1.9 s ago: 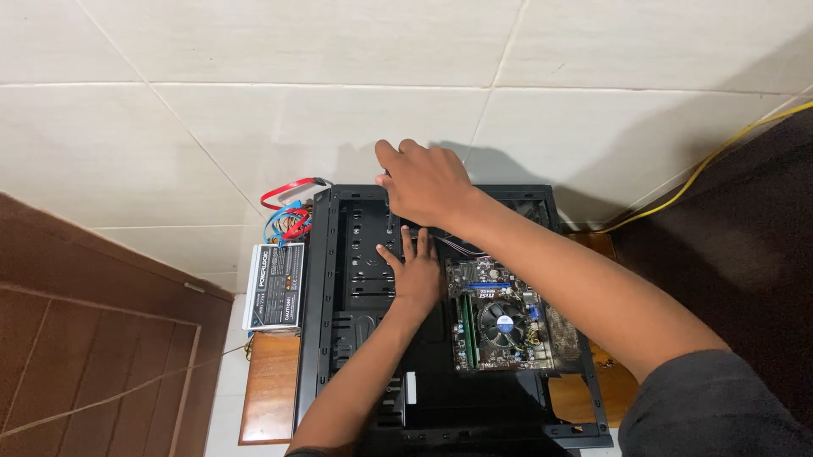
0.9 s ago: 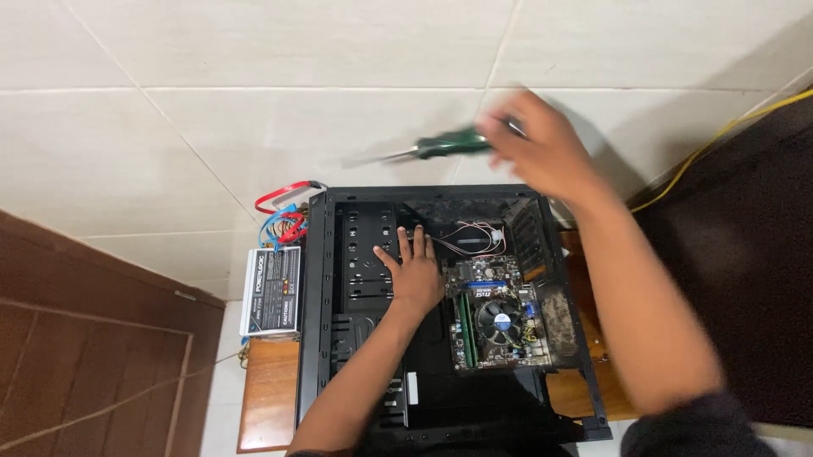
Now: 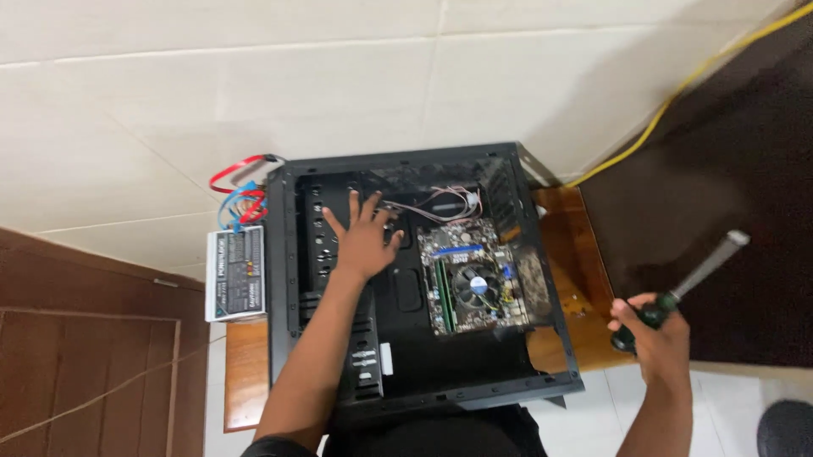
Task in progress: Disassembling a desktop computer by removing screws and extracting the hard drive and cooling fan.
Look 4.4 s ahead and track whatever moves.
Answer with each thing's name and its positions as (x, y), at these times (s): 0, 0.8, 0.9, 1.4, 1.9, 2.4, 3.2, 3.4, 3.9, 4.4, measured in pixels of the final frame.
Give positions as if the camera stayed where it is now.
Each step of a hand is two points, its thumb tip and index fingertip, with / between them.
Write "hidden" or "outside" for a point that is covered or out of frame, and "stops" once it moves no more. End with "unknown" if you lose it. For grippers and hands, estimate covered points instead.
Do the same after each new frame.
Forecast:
green-handled screwdriver: (671, 300) (573, 277) (572, 276) (561, 266) (490, 283) (504, 295) (517, 291) (520, 295) (494, 302) (453, 276)
small metal screw: hidden hidden hidden hidden (466, 307) (427, 293) (439, 300) (444, 304) (395, 284) (361, 251)
left hand: (400, 232)/(393, 221) (400, 238)/(395, 219) (404, 234)/(395, 216) (477, 324)/(480, 302) (462, 313)/(466, 305) (424, 300)/(423, 288) (439, 307)/(441, 295) (444, 310)/(446, 299) (394, 286)/(400, 281) (355, 253)/(366, 247)
right hand: (617, 300)/(629, 307) (586, 289)/(590, 301) (592, 294)/(588, 302) (524, 303)/(538, 307) (476, 309)/(473, 309) (525, 311)/(514, 282) (540, 304)/(529, 276) (543, 307)/(531, 277) (551, 341)/(542, 312) (510, 292)/(502, 278)

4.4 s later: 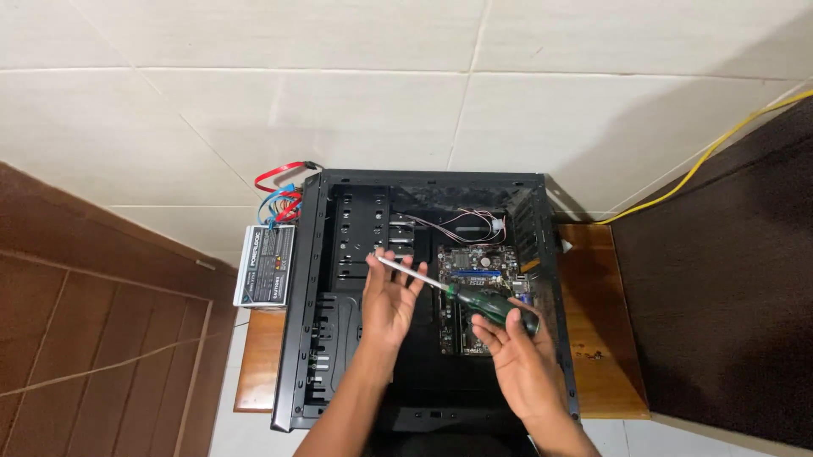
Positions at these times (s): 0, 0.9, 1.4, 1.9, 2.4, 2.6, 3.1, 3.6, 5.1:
green-handled screwdriver: (460, 293) (446, 207) (387, 202) (372, 198) (332, 175) (322, 165) (323, 164) (322, 158) (328, 164)
small metal screw: (377, 258) (362, 201) (328, 209) (325, 208) hidden hidden hidden hidden hidden
left hand: (371, 258)/(383, 254) (425, 266)/(433, 236) (429, 263)/(426, 226) (428, 263)/(427, 229) (431, 260)/(427, 229) (421, 263)/(425, 234) (423, 270)/(425, 243) stops
right hand: (513, 317)/(508, 303) (488, 214)/(512, 198) (409, 202)/(419, 188) (387, 205)/(390, 187) (333, 179)/(325, 158) (333, 163)/(316, 157) (331, 151)/(311, 145) (318, 158)/(321, 141) (342, 160)/(318, 152)

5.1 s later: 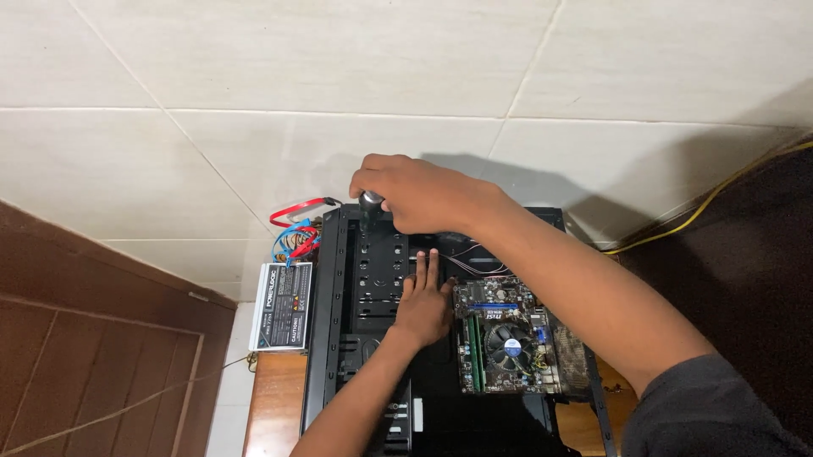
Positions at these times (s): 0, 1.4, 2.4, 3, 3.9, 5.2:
right hand: (385, 207)/(360, 199) (365, 206)/(350, 179) (380, 197)/(356, 198) (378, 207)/(358, 202) (371, 200)/(361, 186) (376, 203)/(364, 190)

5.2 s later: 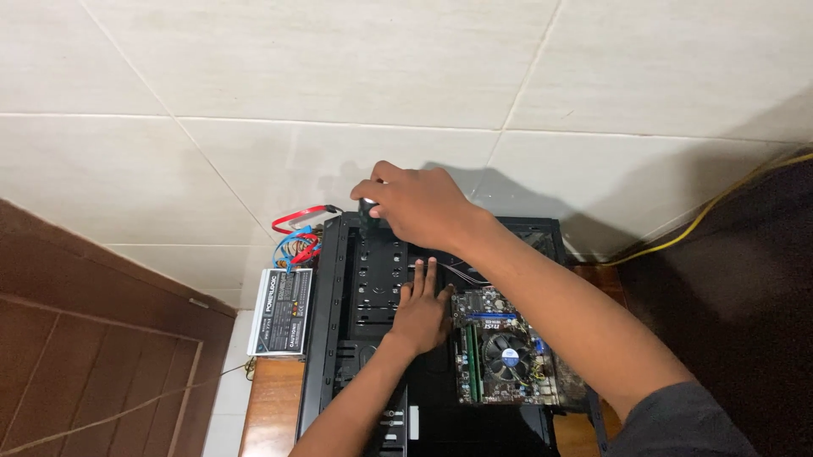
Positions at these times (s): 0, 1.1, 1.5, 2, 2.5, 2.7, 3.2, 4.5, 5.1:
right hand: (374, 211)/(362, 198) (362, 229)/(359, 206) (342, 224)/(364, 192) (375, 216)/(362, 203) (346, 224)/(364, 189) (360, 217)/(349, 202) (351, 210)/(374, 191) (353, 214)/(353, 201) (350, 205)/(370, 195)

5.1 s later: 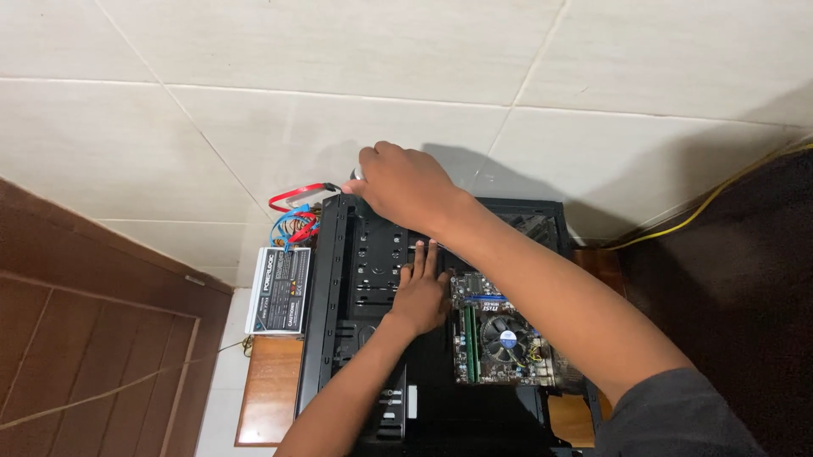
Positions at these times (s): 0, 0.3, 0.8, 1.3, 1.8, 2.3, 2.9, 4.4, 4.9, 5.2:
left hand: (448, 302)/(448, 272) (448, 301)/(448, 273) (448, 302)/(450, 273) (446, 302)/(448, 274) (446, 303)/(448, 274) (446, 303)/(448, 274) (446, 304)/(447, 274) (424, 273)/(426, 247) stops
right hand: (353, 183)/(372, 172) (359, 187)/(345, 173) (349, 188)/(369, 166) (371, 187)/(357, 180) (347, 193)/(366, 170) (382, 193)/(355, 183) (369, 192)/(358, 179) (352, 196)/(351, 177) (352, 208)/(372, 179) (352, 195)/(371, 185)

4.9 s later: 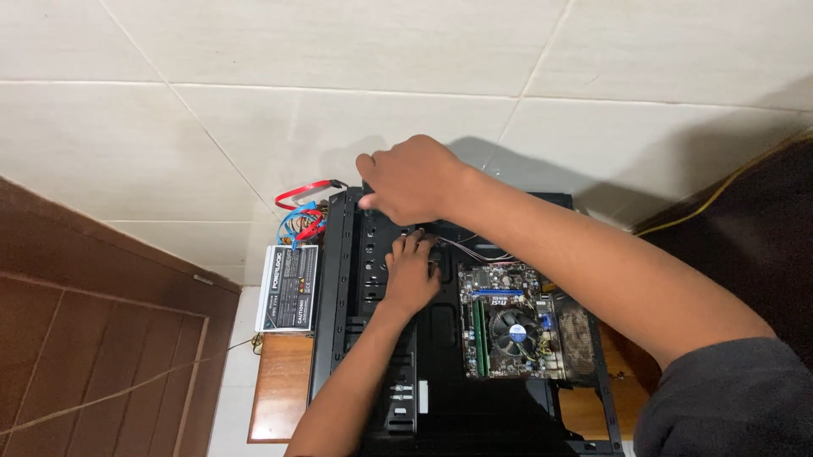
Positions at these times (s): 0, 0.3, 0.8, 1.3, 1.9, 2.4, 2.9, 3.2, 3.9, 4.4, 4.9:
green-handled screwdriver: (367, 192) (368, 191) (365, 199) hidden hidden (391, 152) (539, 361) (603, 363) (674, 330) (631, 311) (614, 305)
left hand: (434, 268)/(434, 242) (434, 267)/(435, 244) (436, 267)/(433, 247) (433, 268)/(433, 244) (436, 270)/(431, 247) (431, 269)/(433, 244) (432, 254)/(411, 220) (445, 240)/(403, 210) (446, 240)/(426, 232) (456, 266)/(422, 222) (449, 241)/(385, 219)
right hand: (361, 201)/(381, 172) (362, 189)/(380, 178) (350, 206)/(345, 171) (348, 170)/(376, 191) (350, 193)/(380, 183) (354, 105)/(401, 85) (554, 388)/(548, 399) (573, 411)/(569, 406) (655, 352)/(642, 349) (618, 326)/(621, 336) (611, 326)/(616, 329)

